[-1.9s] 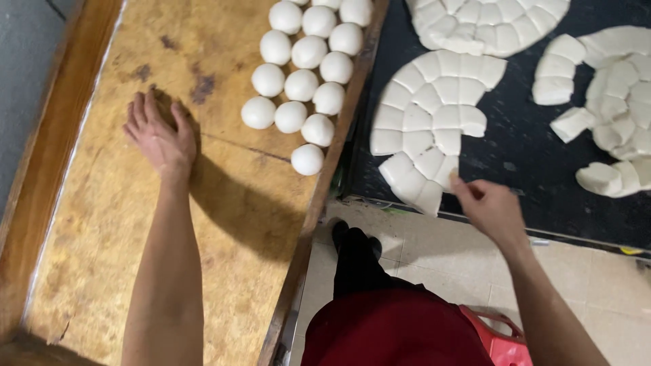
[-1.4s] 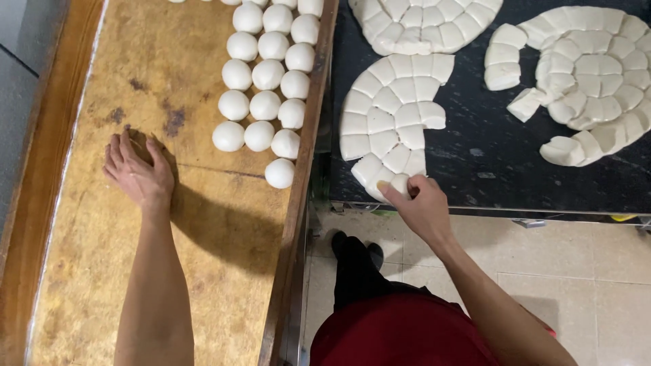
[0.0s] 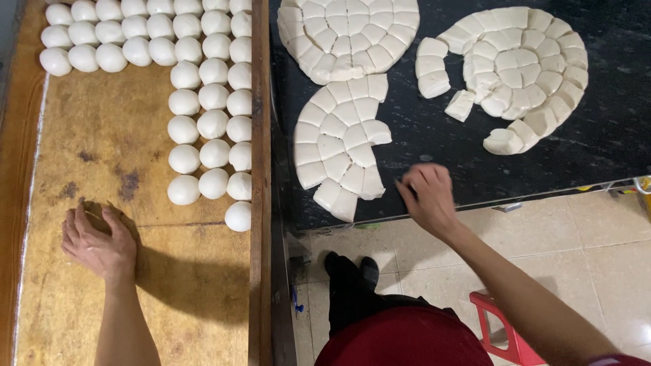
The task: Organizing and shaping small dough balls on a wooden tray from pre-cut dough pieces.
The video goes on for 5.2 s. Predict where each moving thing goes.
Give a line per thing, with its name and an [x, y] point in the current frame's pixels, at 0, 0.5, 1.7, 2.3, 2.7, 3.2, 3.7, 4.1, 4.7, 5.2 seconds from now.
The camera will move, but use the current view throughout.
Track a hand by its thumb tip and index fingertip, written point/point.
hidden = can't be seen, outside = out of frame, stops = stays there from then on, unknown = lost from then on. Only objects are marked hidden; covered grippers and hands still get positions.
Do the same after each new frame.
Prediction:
white dough piece: hidden [416, 182] [432, 132] [268, 183] [207, 214] stops
white dough piece: [372, 184] [372, 184] [372, 184] [372, 184] [372, 184] [369, 186] [414, 191] [429, 133] [410, 152] [405, 158]
right hand: [400, 184]/[410, 181] [403, 174]/[413, 170] [417, 130]/[429, 131] [270, 207]/[255, 175] [216, 226]/[179, 197] [375, 180]/[388, 182] [406, 183]/[417, 162] [410, 133]/[424, 132] [394, 151]/[408, 149] [394, 157]/[406, 155]

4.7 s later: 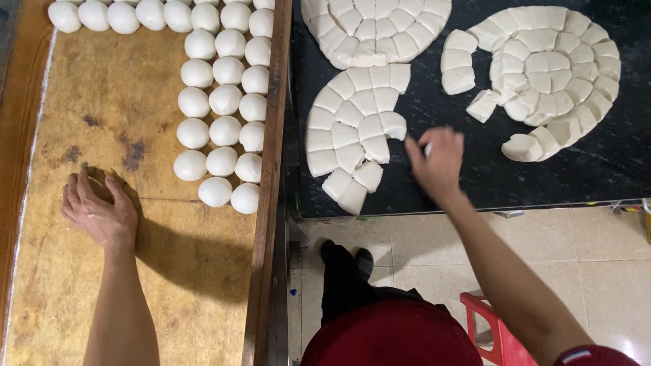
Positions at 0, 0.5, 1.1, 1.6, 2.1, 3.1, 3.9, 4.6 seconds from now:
white dough piece: [428, 149] [423, 154] [434, 178] [450, 163] [447, 159] [181, 194] stops
white dough piece: [394, 125] [394, 125] [394, 125] [394, 125] [394, 125] hidden [473, 148] [445, 175]
right hand: [411, 147]/[427, 146] [411, 152]/[423, 152] [424, 167]/[434, 163] [435, 153]/[447, 150] [432, 167]/[447, 143] [321, 120]/[324, 95] [458, 146]/[477, 122] [430, 170]/[442, 167]

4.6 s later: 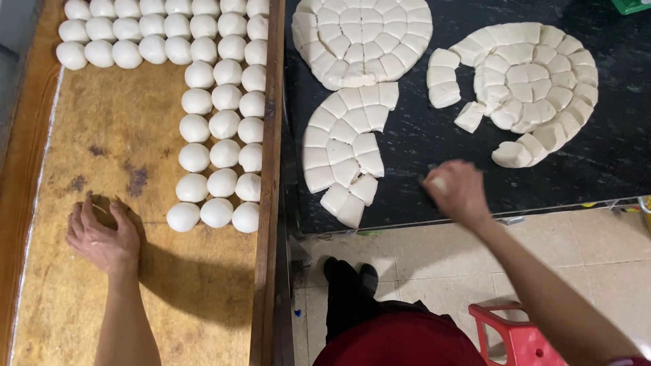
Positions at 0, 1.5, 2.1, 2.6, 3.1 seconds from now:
white dough piece: [438, 185] [439, 165] [435, 134] [370, 169] [249, 249]
right hand: [423, 181]/[434, 178] [420, 161]/[431, 158] [417, 134]/[427, 136] [361, 186]/[357, 160] [239, 264]/[223, 249]

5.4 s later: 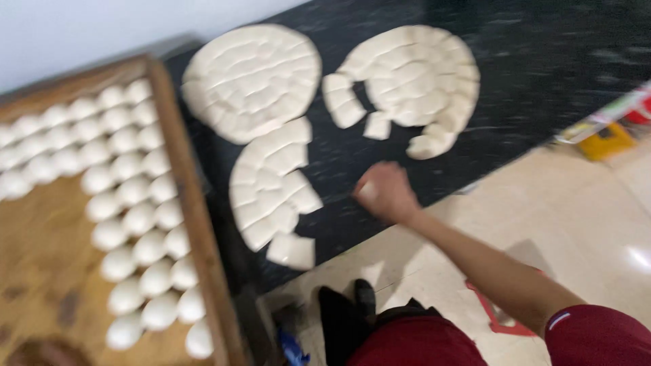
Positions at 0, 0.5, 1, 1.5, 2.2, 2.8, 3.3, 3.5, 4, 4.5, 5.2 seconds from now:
white dough piece: [368, 190] [369, 179] [361, 170] [358, 154] [215, 282] [170, 349] stops
white dough piece: [300, 253] [300, 253] [300, 253] [300, 253] [300, 253] [300, 253] [305, 251] [326, 246] [371, 176] [375, 178] [341, 183]
left hand: [70, 332]/[58, 333] [47, 356]/[16, 362] [44, 355]/[14, 364] [44, 356]/[12, 364] [44, 351]/[6, 362] [48, 348]/[10, 355] [43, 352]/[8, 359] [43, 352]/[10, 359] stops
right hand: [356, 193]/[363, 189] [347, 187]/[355, 175] [341, 177]/[349, 171] [342, 152]/[349, 151] [221, 315]/[191, 291] [221, 262]/[218, 246] [294, 268]/[302, 244] [324, 267]/[317, 242] [353, 183]/[361, 174] [354, 182]/[365, 176] [321, 188]/[336, 179]

